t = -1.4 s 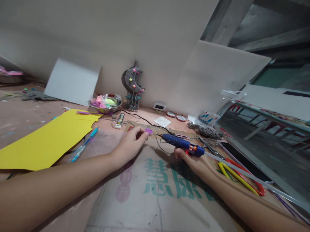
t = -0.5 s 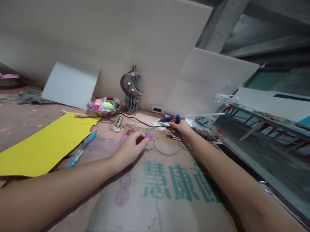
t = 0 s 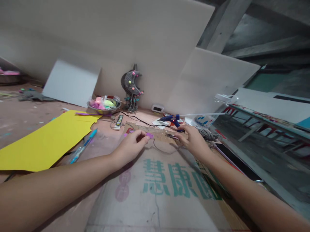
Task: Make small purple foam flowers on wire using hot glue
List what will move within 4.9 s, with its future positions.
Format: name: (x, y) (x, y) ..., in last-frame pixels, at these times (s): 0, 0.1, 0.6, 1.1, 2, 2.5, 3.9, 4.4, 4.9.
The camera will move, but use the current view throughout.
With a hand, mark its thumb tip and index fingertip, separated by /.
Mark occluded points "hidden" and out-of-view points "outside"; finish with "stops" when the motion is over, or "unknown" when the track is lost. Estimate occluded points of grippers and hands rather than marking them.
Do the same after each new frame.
small purple foam disc: (150, 136) (151, 136) (152, 140) (154, 145) (154, 142) (154, 143) (155, 146) (157, 145) (157, 144)
length of thin brown twine: (159, 149) (158, 149) (159, 145) (159, 147) (157, 141) (156, 141) (155, 151) stops
left hand: (149, 136)/(148, 140) (150, 137)/(149, 140) (152, 141)/(150, 145) (154, 146)/(153, 151) (154, 144)/(150, 149) (155, 147)/(151, 153) (151, 147)/(151, 150) (154, 148)/(152, 153) (159, 149)/(152, 149)
right hand: (176, 134)/(176, 129) (170, 138)/(170, 134) (160, 144)/(160, 146) (162, 143)/(158, 142) (156, 144)/(156, 147) (157, 144)/(156, 146) (159, 144)/(158, 148) stops

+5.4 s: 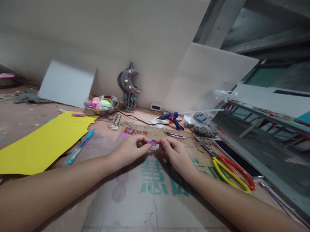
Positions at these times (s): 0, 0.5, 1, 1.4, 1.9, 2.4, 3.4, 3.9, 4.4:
length of thin brown twine: (154, 150) (153, 154) (158, 142) (162, 133) hidden hidden (153, 149) (151, 150) (153, 154)
left hand: (153, 144)/(150, 149) (151, 148)/(149, 151) (152, 149)/(149, 152) (151, 147)/(149, 152) (151, 149)/(149, 152) (151, 150)/(149, 153) (152, 144)/(148, 149) (150, 140)/(153, 142) (154, 150)/(154, 159)
right hand: (161, 139)/(158, 146) (154, 146)/(155, 145) (152, 147)/(155, 146) (170, 133)/(170, 132) (154, 146)/(155, 144) (154, 147)/(156, 146) (155, 143)/(154, 145) (159, 142)/(158, 146) (159, 142)/(159, 147)

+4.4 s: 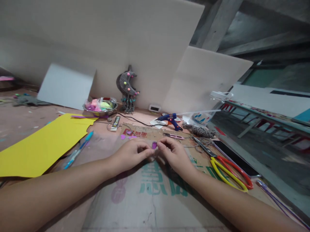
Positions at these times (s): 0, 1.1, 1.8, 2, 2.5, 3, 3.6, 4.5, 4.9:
small purple foam disc: (155, 146) (151, 150) (153, 147) (152, 147) (150, 151) (152, 148) (155, 149) (150, 140) (150, 141)
length of thin brown twine: (152, 155) hidden (147, 150) (149, 153) (148, 155) (146, 152) (151, 156) (146, 149) (146, 149)
left hand: (153, 151)/(152, 160) (149, 146)/(149, 150) (147, 139)/(150, 142) (151, 144)/(152, 144) (149, 146)/(149, 150) (146, 135)/(148, 139) (152, 151)/(152, 156) (147, 139)/(146, 144) (147, 139)/(146, 144)

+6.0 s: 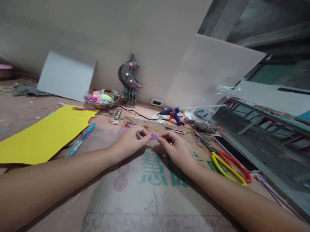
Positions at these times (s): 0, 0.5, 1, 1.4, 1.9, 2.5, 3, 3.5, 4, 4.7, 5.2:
left hand: (151, 136)/(149, 140) (151, 133)/(153, 139) (150, 137)/(154, 137) (154, 140)/(153, 144) (154, 144)/(153, 143) (152, 138)/(152, 142) (152, 135)/(152, 142) (152, 138)/(150, 142) (151, 136)/(149, 140) (152, 138)/(151, 143) (152, 135)/(152, 141)

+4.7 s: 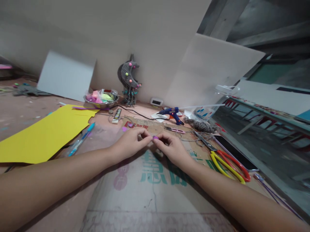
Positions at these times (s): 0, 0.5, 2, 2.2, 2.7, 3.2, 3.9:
blue hot glue gun: (171, 112) (171, 112) (171, 112) (171, 112) (171, 112) (171, 112) (179, 114)
small purple foam disc: (155, 138) (155, 137) (152, 137) (152, 137) (152, 134) (152, 134) (151, 130)
left hand: (151, 138)/(150, 142) (151, 135)/(151, 141) (150, 134)/(149, 139) (151, 134)/(150, 138) (151, 132)/(149, 136) (150, 134)/(150, 135) (149, 131)/(147, 135)
right hand: (153, 139)/(154, 143) (158, 135)/(158, 140) (165, 131)/(163, 134) (156, 139)/(156, 138) (173, 121)/(179, 129) (172, 118)/(173, 114) (173, 121)/(171, 122)

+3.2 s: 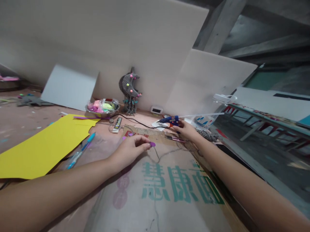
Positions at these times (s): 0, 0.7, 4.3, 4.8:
blue hot glue gun: (171, 121) (179, 124) hidden hidden
small purple foam disc: (152, 144) (152, 140) (150, 138) (149, 138)
left hand: (151, 145)/(151, 145) (150, 141)/(148, 145) (150, 138)/(147, 143) (151, 138)/(147, 143)
right hand: (172, 127)/(173, 123) (173, 131)/(171, 131) unknown

